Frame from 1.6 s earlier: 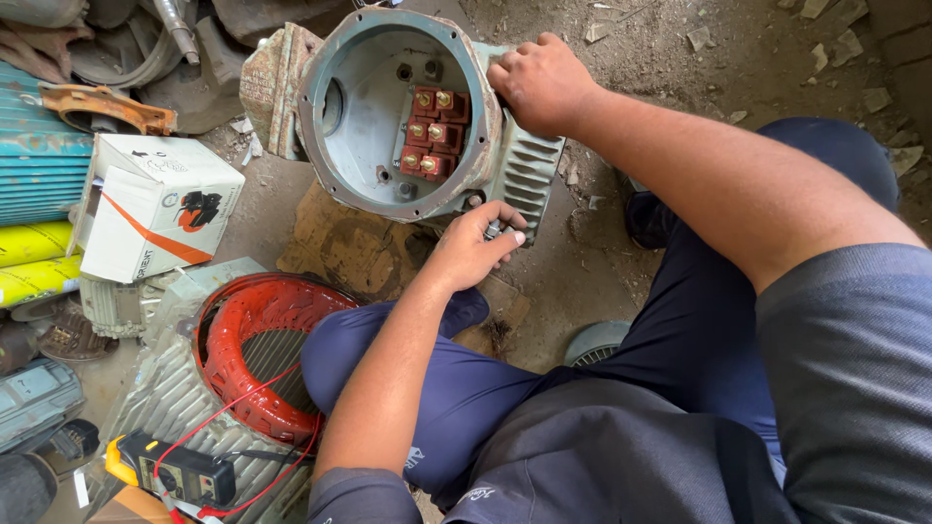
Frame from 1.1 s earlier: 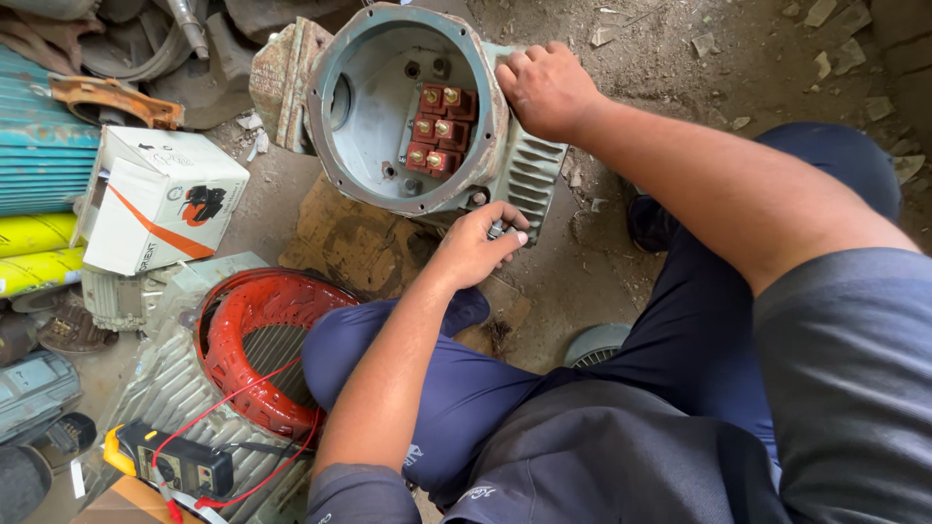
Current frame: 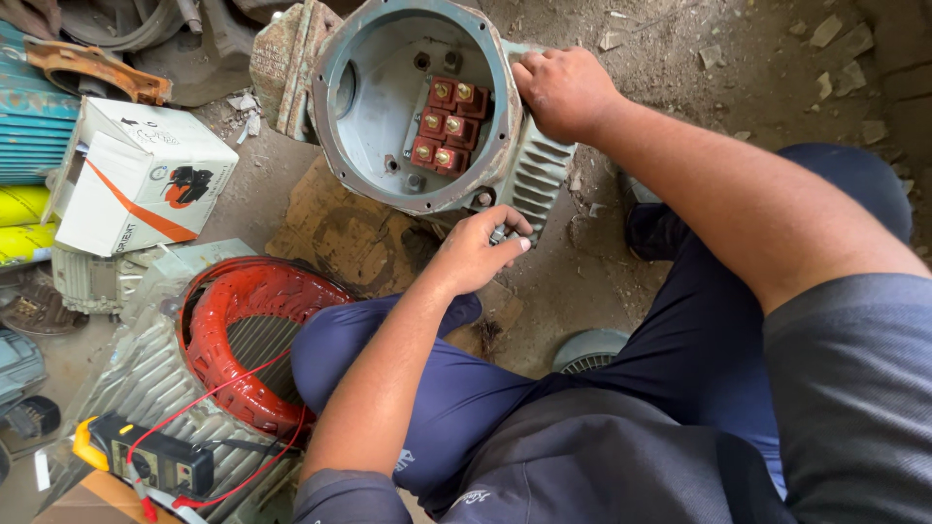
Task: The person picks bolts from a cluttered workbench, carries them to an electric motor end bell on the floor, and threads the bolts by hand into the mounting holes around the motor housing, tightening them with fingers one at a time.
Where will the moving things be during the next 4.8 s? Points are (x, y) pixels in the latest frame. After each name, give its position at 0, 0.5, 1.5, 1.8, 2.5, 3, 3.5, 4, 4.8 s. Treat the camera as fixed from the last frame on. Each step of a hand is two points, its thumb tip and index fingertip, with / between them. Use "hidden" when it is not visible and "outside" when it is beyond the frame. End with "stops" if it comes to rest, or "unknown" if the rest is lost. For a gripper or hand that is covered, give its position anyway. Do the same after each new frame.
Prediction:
handful of steel bolts: (501, 234) (500, 238) (493, 240) (490, 241) (491, 245) (494, 245) (492, 244) (489, 245) (487, 250)
left hand: (526, 245)/(524, 234) (527, 247)/(524, 236) (520, 250)/(516, 239) (517, 251)/(515, 237) (515, 253)/(515, 243) stops

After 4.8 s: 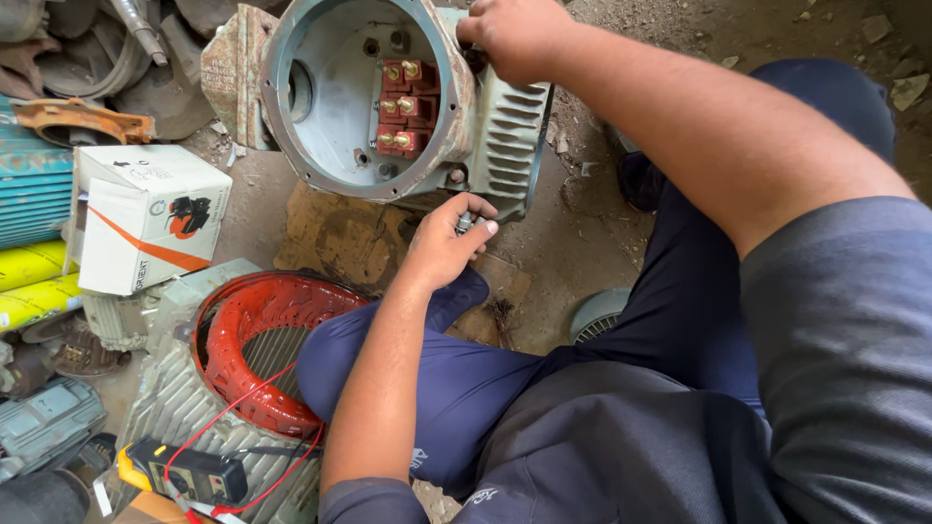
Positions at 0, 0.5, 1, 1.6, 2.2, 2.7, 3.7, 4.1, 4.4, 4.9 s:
handful of steel bolts: (466, 223) (462, 223) (468, 226) (468, 228) (482, 213) (491, 210) (487, 210) (485, 211) (478, 213) (482, 220)
left hand: (492, 226)/(490, 216) (489, 226)/(487, 216) (491, 232)/(487, 217) (490, 235)/(486, 222) (505, 219)/(501, 207) (511, 218)/(505, 203) (509, 216)/(503, 202) (505, 216)/(500, 201) (499, 219)/(495, 205) (502, 228)/(496, 213)
right hand: (495, 49)/(467, 35) (486, 55)/(464, 40) (497, 64)/(481, 47) (502, 58)/(485, 41) (488, 59)/(485, 30) (500, 52)/(490, 39) (487, 50)/(483, 30) (500, 46)/(490, 27) (503, 45)/(499, 28) (500, 50)/(492, 26)

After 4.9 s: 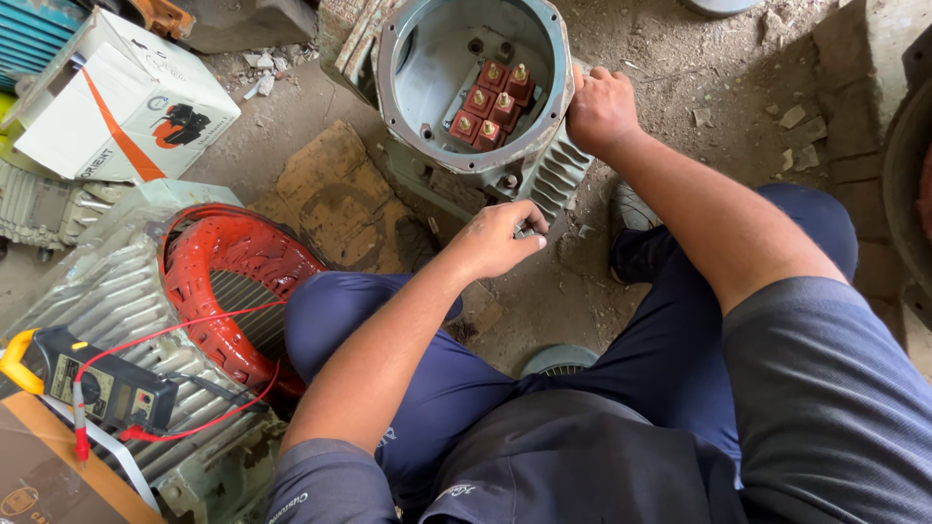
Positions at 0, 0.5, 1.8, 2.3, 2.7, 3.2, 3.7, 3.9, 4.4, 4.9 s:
handful of steel bolts: (524, 230) (518, 229) (506, 199) (467, 185) (460, 194) (391, 156) (371, 143) (373, 140) stops
steel bolt: hidden hidden hidden (541, 122) (541, 124) (487, 111) (430, 129) hidden hidden hidden
left hand: (541, 242)/(537, 228) (538, 240)/(534, 226) (502, 195)/(522, 171) (485, 182)/(487, 185) (479, 192)/(481, 200) (404, 148)/(408, 156) (373, 135)/(361, 114) (375, 134)/(362, 113) (375, 130)/(364, 109) (378, 123)/(367, 102)
right hand: (573, 103)/(573, 82) (578, 104)/(573, 80) (532, 219)/(521, 192) (547, 136)/(540, 109) (550, 131)/(542, 112) (508, 121)/(486, 100) (439, 135)/(431, 125) (438, 146)/(432, 134) (437, 144)/(433, 140) (430, 140)/(428, 138)

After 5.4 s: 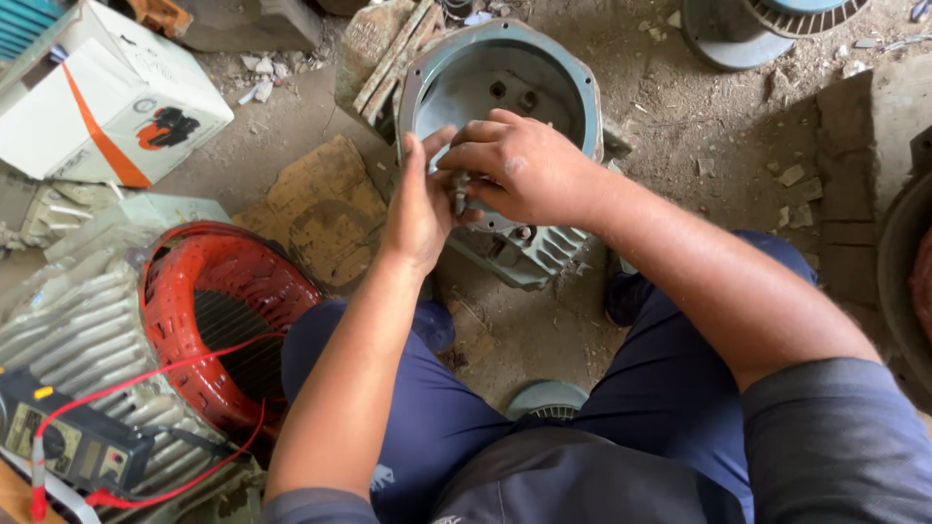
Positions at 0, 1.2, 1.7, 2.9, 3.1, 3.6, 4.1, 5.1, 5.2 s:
left hand: (404, 138)/(456, 129) (455, 85)/(453, 90) (477, 138)/(478, 134) (466, 149)/(469, 152) (467, 145)/(471, 151) (464, 149)/(468, 156) (467, 143)/(470, 153) (463, 142)/(468, 144) (464, 141)/(468, 140)
right hand: (466, 194)/(442, 167) (532, 91)/(518, 76) (532, 77)/(534, 68) (529, 66)/(535, 60) (538, 67)/(536, 57) (534, 57)/(540, 48) (521, 58)/(541, 58) (539, 72)/(534, 55) (535, 76)/(535, 57)

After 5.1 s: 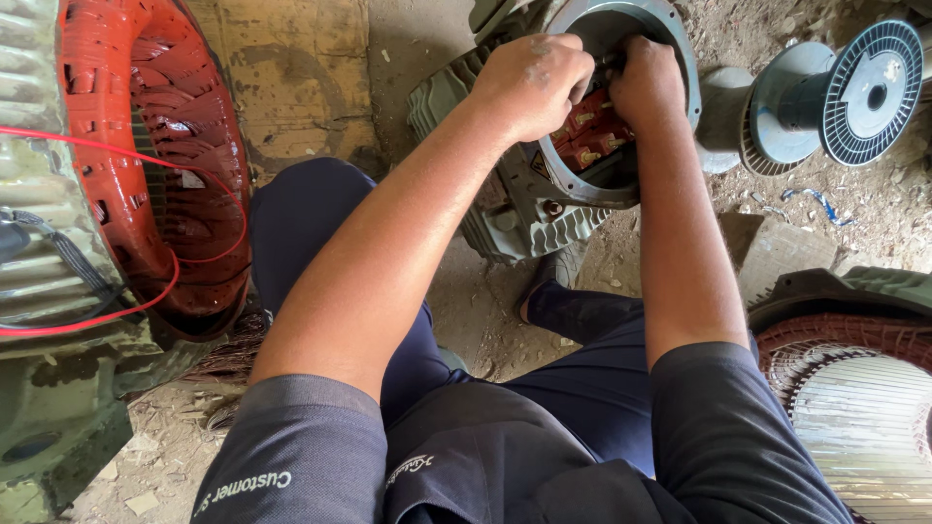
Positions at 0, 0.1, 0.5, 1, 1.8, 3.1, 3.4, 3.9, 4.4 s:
left hand: (556, 92)/(564, 96) (558, 91)/(566, 93) (564, 90)/(568, 87) (579, 91)/(568, 86) (581, 87)/(572, 80) (578, 85)/(572, 83) (577, 87)/(571, 83) stops

